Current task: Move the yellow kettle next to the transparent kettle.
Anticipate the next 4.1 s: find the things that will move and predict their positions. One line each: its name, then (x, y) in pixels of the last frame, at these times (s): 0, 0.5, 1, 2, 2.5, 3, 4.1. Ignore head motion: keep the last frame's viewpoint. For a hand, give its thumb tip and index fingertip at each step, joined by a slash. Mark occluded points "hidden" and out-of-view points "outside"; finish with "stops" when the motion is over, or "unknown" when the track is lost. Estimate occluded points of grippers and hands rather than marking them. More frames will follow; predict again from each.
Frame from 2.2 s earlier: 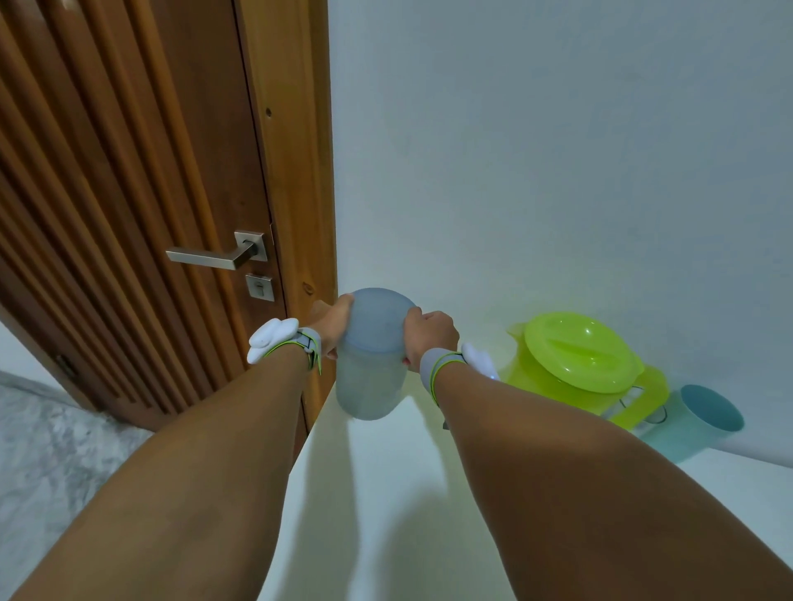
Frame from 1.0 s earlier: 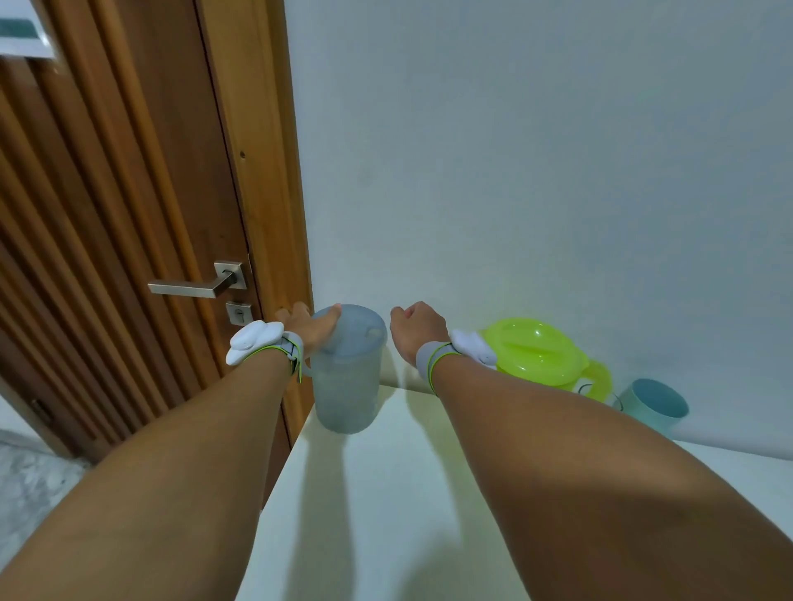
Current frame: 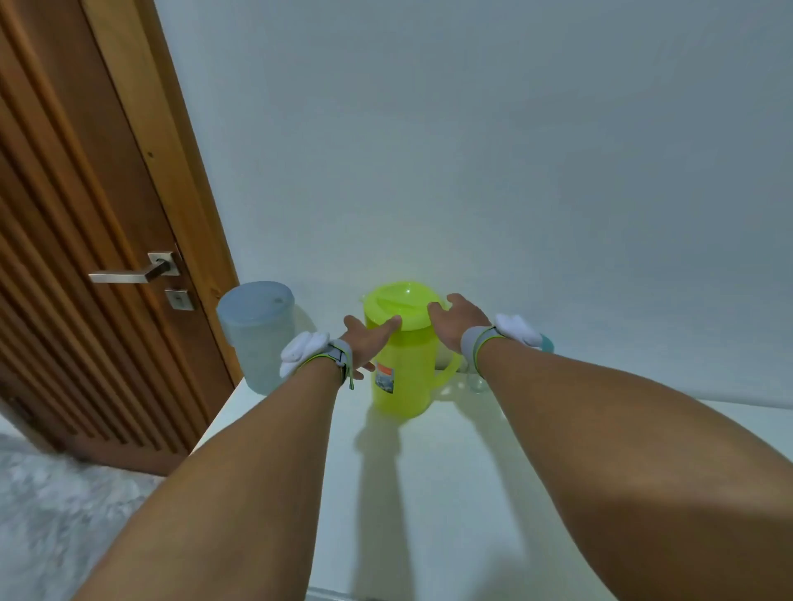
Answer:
yellow kettle: (403, 349) (413, 355) (426, 380) (288, 389) (218, 383) (213, 382) (224, 392)
left hand: (400, 315)/(356, 323) (392, 309)/(375, 317) (410, 304)/(392, 303) (251, 311)/(233, 332) (173, 315)/(151, 330) (166, 314)/(149, 326) (232, 267)/(211, 271)
right hand: (434, 301)/(451, 296) (454, 296)/(465, 313) (437, 312)/(441, 303) (311, 315)/(324, 338) (237, 318)/(256, 329) (231, 315)/(244, 331) (306, 298)/(321, 299)

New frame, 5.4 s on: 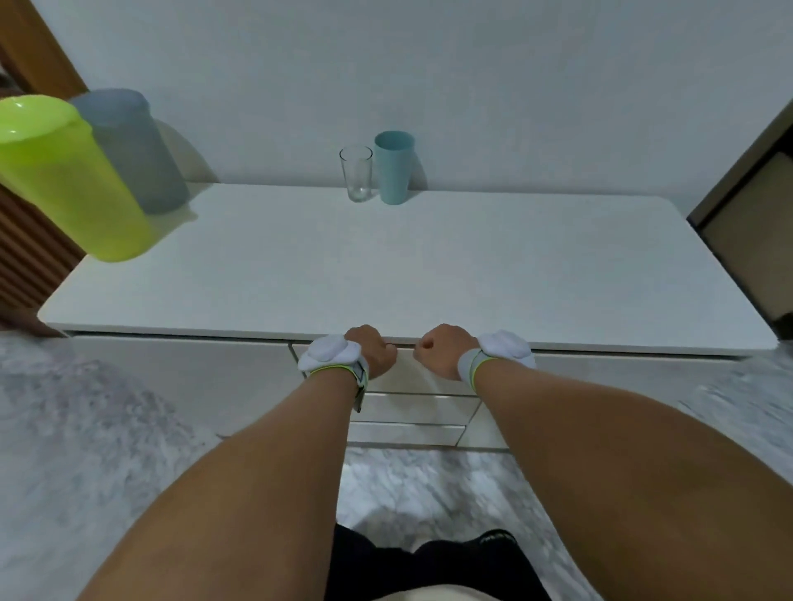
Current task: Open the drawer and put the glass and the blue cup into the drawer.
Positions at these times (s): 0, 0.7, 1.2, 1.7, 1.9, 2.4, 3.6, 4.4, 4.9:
white drawer: (399, 372) (403, 367) (397, 395) (395, 430) stops
clear drinking glass: (357, 174) (357, 174) (357, 174) (357, 174) (357, 174) (357, 174) (362, 171) (357, 221) (354, 311)
blue plastic cup: (394, 167) (394, 167) (394, 167) (394, 167) (394, 167) (394, 167) (393, 160) (412, 213) (419, 299)
left hand: (388, 344)/(375, 361) (392, 354)/(379, 343) (370, 394)/(359, 383) (351, 424)/(359, 432) (353, 428)/(355, 431) (345, 277)/(329, 265) (374, 162)/(344, 151) (370, 217)/(337, 196) (370, 312)/(334, 284)
right hand: (419, 349)/(424, 367) (420, 374)/(426, 347) (437, 388)/(433, 397) (444, 426)/(435, 427) (429, 430)/(429, 416) (402, 282)/(437, 264) (380, 153)/(410, 128) (393, 209)/(436, 176) (395, 299)/(445, 261)

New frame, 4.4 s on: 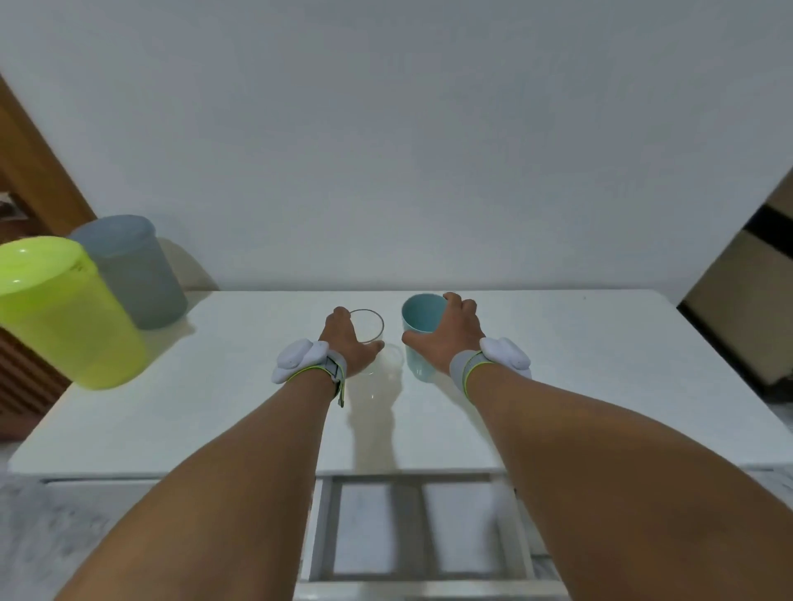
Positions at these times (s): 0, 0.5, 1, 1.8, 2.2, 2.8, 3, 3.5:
white drawer: (421, 586) (421, 586) (421, 586) (421, 586) (421, 586) (423, 584) (421, 575) (413, 517)
clear drinking glass: (367, 340) (370, 448) (383, 521) (396, 517) (395, 522) (396, 536) (399, 528) (395, 486)
blue plastic cup: (423, 332) (440, 435) (449, 517) (452, 512) (448, 514) (453, 526) (451, 519) (438, 482)
left hand: (380, 338)/(346, 316) (389, 451)/(348, 415) (398, 529)/(364, 492) (404, 535)/(375, 487) (404, 549)/(375, 497) (402, 585)/(372, 558) (398, 578)/(383, 518) (396, 506)/(388, 408)
right hand: (406, 333)/(444, 296) (418, 442)/(464, 391) (428, 536)/(471, 478) (437, 536)/(469, 487) (429, 543)/(464, 487) (457, 592)/(455, 566) (456, 577)/(454, 508) (448, 494)/(431, 417)

